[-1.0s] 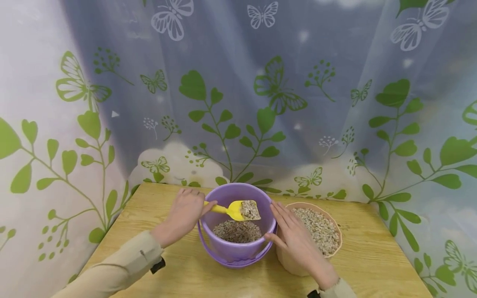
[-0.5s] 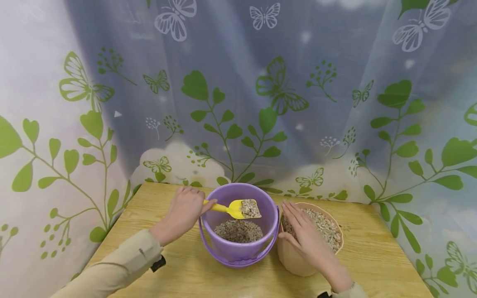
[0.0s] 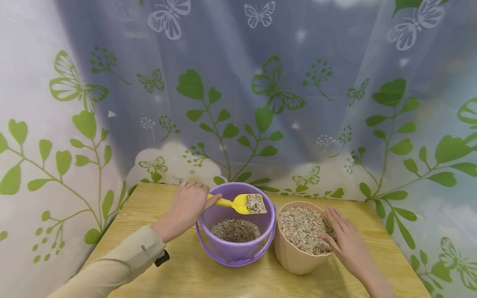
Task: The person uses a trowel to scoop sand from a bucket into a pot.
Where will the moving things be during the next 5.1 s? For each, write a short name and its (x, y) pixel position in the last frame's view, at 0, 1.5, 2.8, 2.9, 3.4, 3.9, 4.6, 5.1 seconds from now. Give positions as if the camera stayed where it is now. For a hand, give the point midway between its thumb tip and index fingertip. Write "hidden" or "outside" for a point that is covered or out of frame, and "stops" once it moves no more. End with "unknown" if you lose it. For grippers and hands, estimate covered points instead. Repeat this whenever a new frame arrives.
yellow plastic trowel: (238, 204) (301, 212) (294, 202) (291, 201) (285, 201) (279, 201) (237, 195) (234, 208)
left hand: (214, 196) (283, 199) (278, 188) (276, 186) (272, 185) (263, 183) (219, 185) (218, 203)
right hand: (317, 217) (324, 222) (325, 222) (324, 222) (324, 222) (324, 222) (296, 217) (265, 216)

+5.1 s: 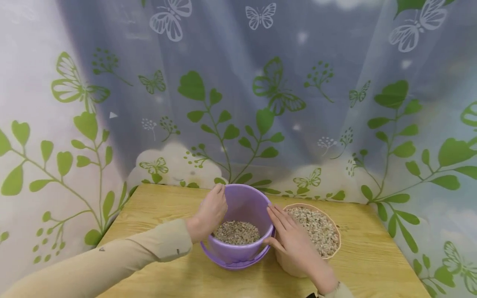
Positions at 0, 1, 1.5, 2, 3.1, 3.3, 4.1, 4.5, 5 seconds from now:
yellow plastic trowel: (235, 210) (229, 233) (236, 227) (240, 219) (231, 213) (231, 211) (260, 208) (286, 209) (302, 218)
left hand: (218, 205) (222, 218) (226, 213) (222, 207) (209, 203) (209, 202) (237, 198) (262, 196) (282, 206)
right hand: (266, 218) (263, 220) (264, 220) (264, 220) (265, 220) (277, 218) (328, 229) stops

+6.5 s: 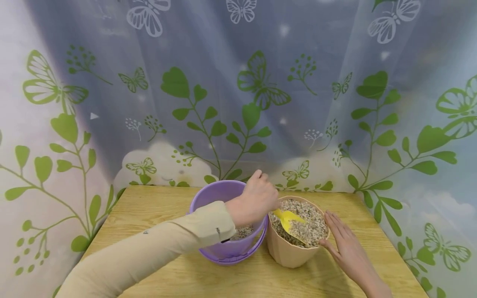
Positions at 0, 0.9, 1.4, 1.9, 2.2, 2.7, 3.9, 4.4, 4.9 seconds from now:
yellow plastic trowel: (284, 217) (266, 202) (230, 197) (206, 217) (215, 225) (221, 224) (226, 223) (231, 215) (225, 206)
left hand: (270, 204) (250, 185) (209, 187) (199, 197) (206, 206) (215, 209) (215, 209) (215, 203) (203, 198)
right hand: (316, 222) (316, 223) (297, 217) (258, 211) (256, 211) unknown

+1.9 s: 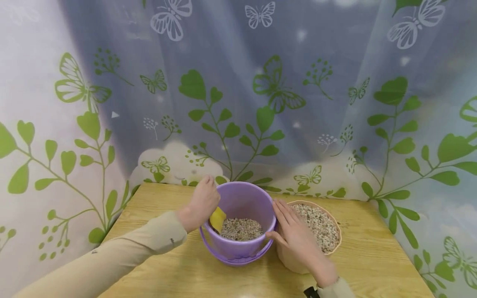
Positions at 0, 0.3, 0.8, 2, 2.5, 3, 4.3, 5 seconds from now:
yellow plastic trowel: (217, 217) (225, 225) (232, 224) (237, 224) (241, 216) (236, 207) (262, 202) (299, 207)
left hand: (211, 196) (217, 206) (225, 209) (225, 209) (226, 203) (215, 198) (237, 195) (276, 198)

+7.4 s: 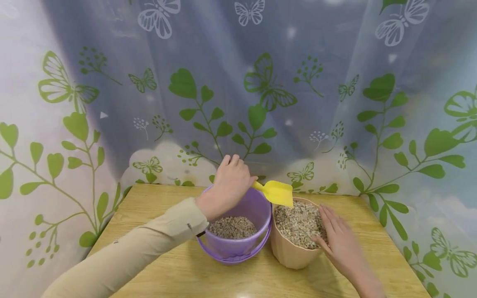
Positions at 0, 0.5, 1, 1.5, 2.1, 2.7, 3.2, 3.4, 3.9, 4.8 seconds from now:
yellow plastic trowel: (270, 190) (227, 197) (215, 229) (220, 231) (230, 226) (235, 218) (233, 211) (230, 210) (228, 212) (259, 200)
left hand: (247, 178) (207, 187) (206, 207) (214, 216) (219, 212) (220, 207) (213, 204) (209, 203) (206, 204) (236, 193)
right hand: (310, 217) (271, 210) (259, 212) (258, 212) unknown

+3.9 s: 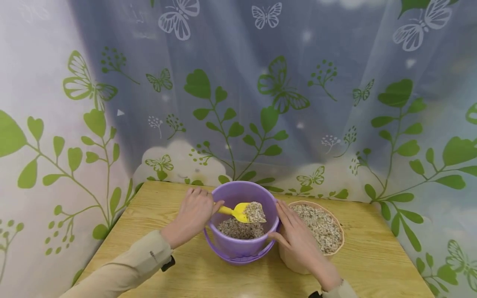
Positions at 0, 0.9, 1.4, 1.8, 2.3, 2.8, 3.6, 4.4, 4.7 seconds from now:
yellow plastic trowel: (238, 212) (269, 202) (292, 202) (301, 207) (302, 205) (301, 202) (291, 199) (283, 201) (281, 202)
left hand: (216, 203) (246, 194) (271, 192) (281, 197) (286, 194) (284, 191) (277, 185) (270, 183) (269, 182)
right hand: (272, 214) (325, 218) stops

